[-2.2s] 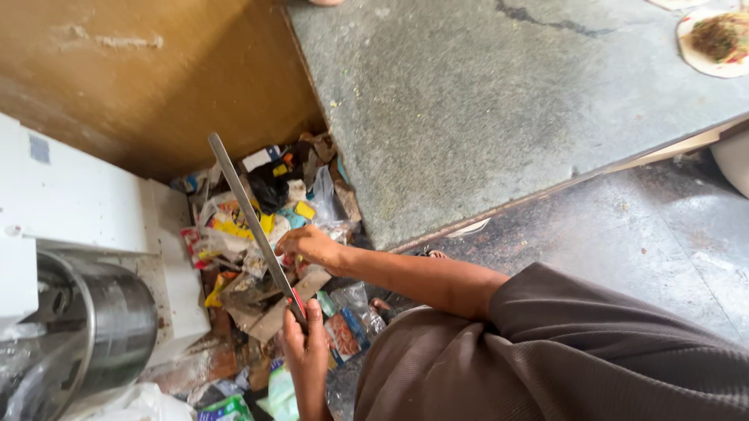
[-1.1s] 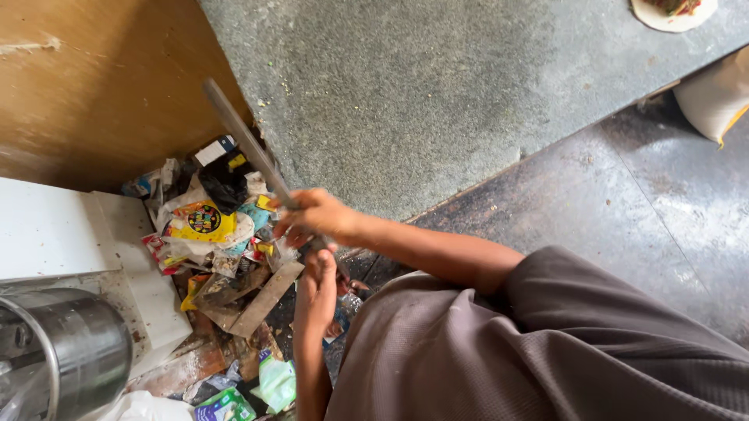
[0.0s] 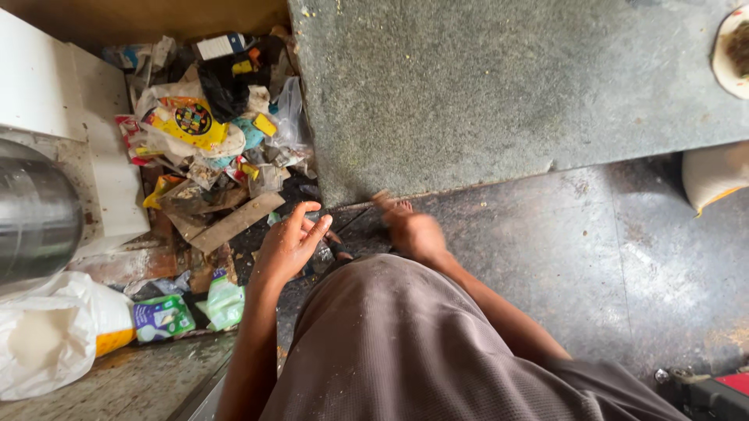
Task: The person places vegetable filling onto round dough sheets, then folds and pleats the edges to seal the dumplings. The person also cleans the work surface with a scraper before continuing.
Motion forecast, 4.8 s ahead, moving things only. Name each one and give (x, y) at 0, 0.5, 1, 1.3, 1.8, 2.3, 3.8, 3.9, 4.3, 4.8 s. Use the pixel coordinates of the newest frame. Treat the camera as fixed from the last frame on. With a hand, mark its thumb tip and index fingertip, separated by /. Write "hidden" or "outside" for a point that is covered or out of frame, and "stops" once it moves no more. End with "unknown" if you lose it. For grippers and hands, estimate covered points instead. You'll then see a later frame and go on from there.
long knife with red handle: (387, 207) (501, 116) (469, 83) (642, 82) outside outside (278, 141) (280, 103) outside (315, 32)
left hand: (328, 219)/(317, 206) (278, 258)/(271, 246) (284, 219)/(277, 206) (325, 157)/(309, 144) (366, 113)/(331, 111) (376, 124)/(335, 121) (335, 203)/(311, 189) (338, 202)/(314, 187) (333, 198)/(320, 188) (353, 155)/(333, 146)
right hand: (406, 223)/(401, 211) (496, 144)/(488, 137) (472, 106)/(467, 89) (630, 85)/(653, 70) outside outside (319, 134)/(310, 124) (326, 115)/(308, 102) outside (338, 32)/(323, 9)

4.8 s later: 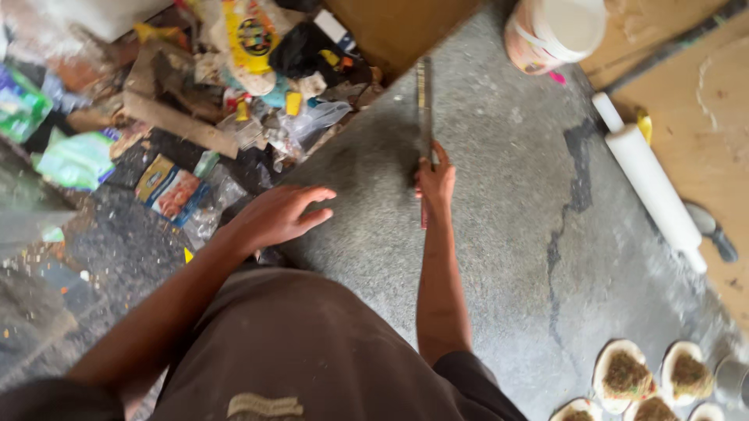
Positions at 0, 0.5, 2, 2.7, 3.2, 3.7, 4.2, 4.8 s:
long knife with red handle: (425, 140) (389, 109) (246, 120) (321, 193) (382, 280) stops
left hand: (331, 216)/(333, 194) (344, 180)/(353, 189) (161, 200)/(176, 207) (272, 218)/(249, 240) (346, 344)/(330, 333) outside outside outside
right hand: (430, 163)/(443, 145) (370, 134)/(361, 130) (308, 113)/(295, 115) (406, 292)/(411, 296) outside outside outside outside

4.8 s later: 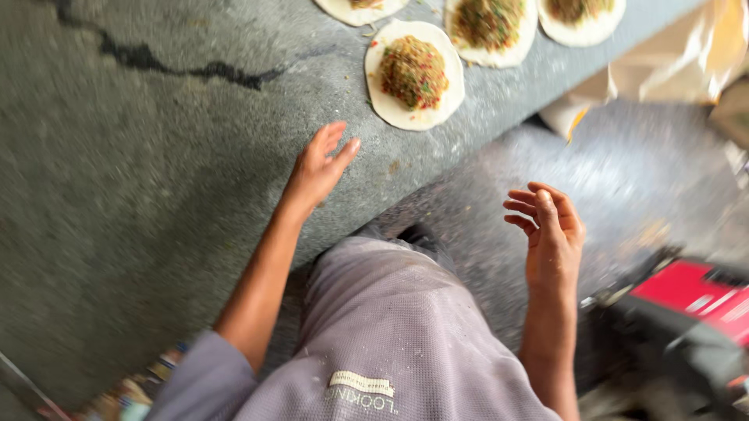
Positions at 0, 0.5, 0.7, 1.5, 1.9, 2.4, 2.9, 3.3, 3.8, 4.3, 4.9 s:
dough round with vegetable filling: (414, 74) (433, 55) (429, 60) (467, 26) (491, 16) (493, 29) (494, 29) (483, 36) (478, 27) (481, 31) (490, 19)
left hand: (358, 144)/(343, 125) (397, 69)/(372, 53) (386, 71)/(379, 69) (435, 73)/(433, 66) (453, 31)/(450, 31) (477, 88)/outside (485, 88)/(430, 17) (480, 92)/(434, 29) (480, 82)/(440, 24) (484, 87)/(445, 24) (491, 73)/(445, 3)
right hand: (537, 193)/(526, 182) outside outside (424, 4)/(397, 5) outside (461, 18)/(443, 24) (451, 17)/(437, 27) (449, 23)/(429, 30) (459, 5)/(434, 14) outside (472, 6)/(458, 9)

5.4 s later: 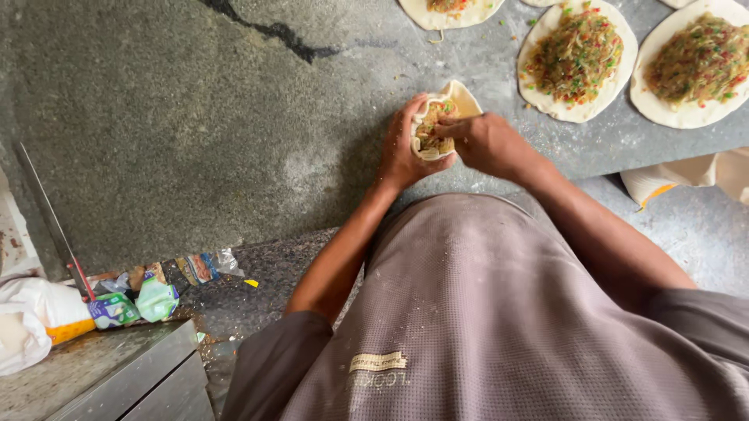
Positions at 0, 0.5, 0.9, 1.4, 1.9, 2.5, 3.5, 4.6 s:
dough round with vegetable filling: (442, 123) (446, 123) (430, 127) (427, 123) (418, 124) (433, 120) (431, 140) (436, 123)
left hand: (452, 157)/(423, 100) (455, 155)/(423, 95) (454, 152)/(406, 66) (458, 152)/(400, 77) (447, 148)/(390, 78) (453, 150)/(404, 76) (458, 157)/(401, 94) (462, 153)/(395, 91)
right hand: (456, 138)/(440, 130) (465, 100)/(452, 87) (439, 110)/(429, 105) (439, 110)/(433, 107) (426, 110)/(413, 104) (439, 103)/(425, 89) (438, 119)/(419, 110) (440, 102)/(429, 81)

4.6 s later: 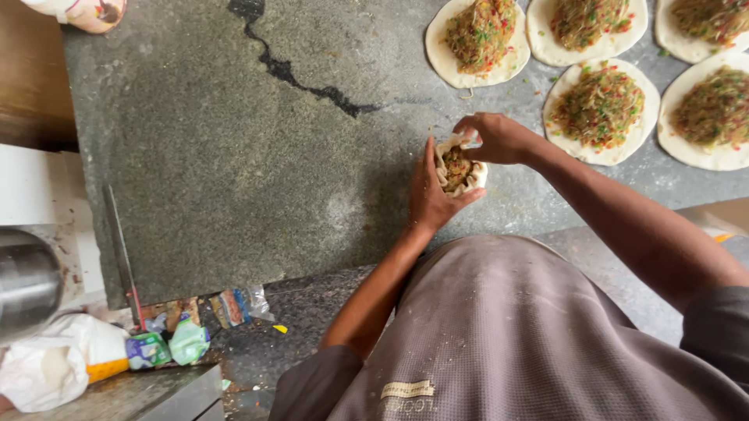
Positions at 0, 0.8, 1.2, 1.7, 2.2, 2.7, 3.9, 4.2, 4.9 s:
dough round with vegetable filling: (460, 167) (468, 176) (461, 179) (456, 179) (456, 179) (460, 175) (469, 160) (474, 160) (467, 173)
left hand: (483, 195)/(426, 137) (491, 196)/(447, 128) (484, 209)/(444, 139) (483, 201)/(439, 140) (479, 208)/(439, 139) (487, 192)/(442, 136) (490, 163)/(455, 127) (495, 172)/(458, 135) (493, 181)/(460, 149)
right hand: (464, 150)/(455, 131) (475, 159)/(456, 153) (472, 161)/(452, 160) (469, 164)/(457, 164) (471, 165)/(455, 163) (467, 163)/(457, 159) (473, 156)/(465, 149) (474, 155)/(477, 135) (467, 169)/(474, 155)

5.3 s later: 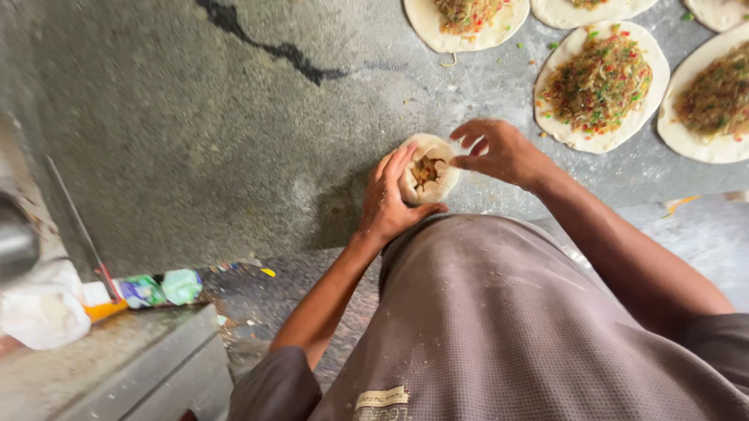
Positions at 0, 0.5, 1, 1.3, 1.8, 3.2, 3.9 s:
dough round with vegetable filling: (427, 171) (443, 151) (450, 143) (450, 152) (450, 130) (468, 118) (488, 124)
left hand: (451, 205)/(410, 140) (466, 170)/(420, 118) (467, 162)/(423, 91) (470, 176)/(419, 111) (471, 147)/(420, 90) (495, 126)/(451, 93) (512, 132)/(450, 90)
right hand: (453, 160)/(452, 136) (452, 130)/(449, 118) (455, 133)/(449, 110) (447, 130)/(432, 125) (457, 112)/(438, 107) (487, 114)/(487, 86) (502, 100)/(488, 89)

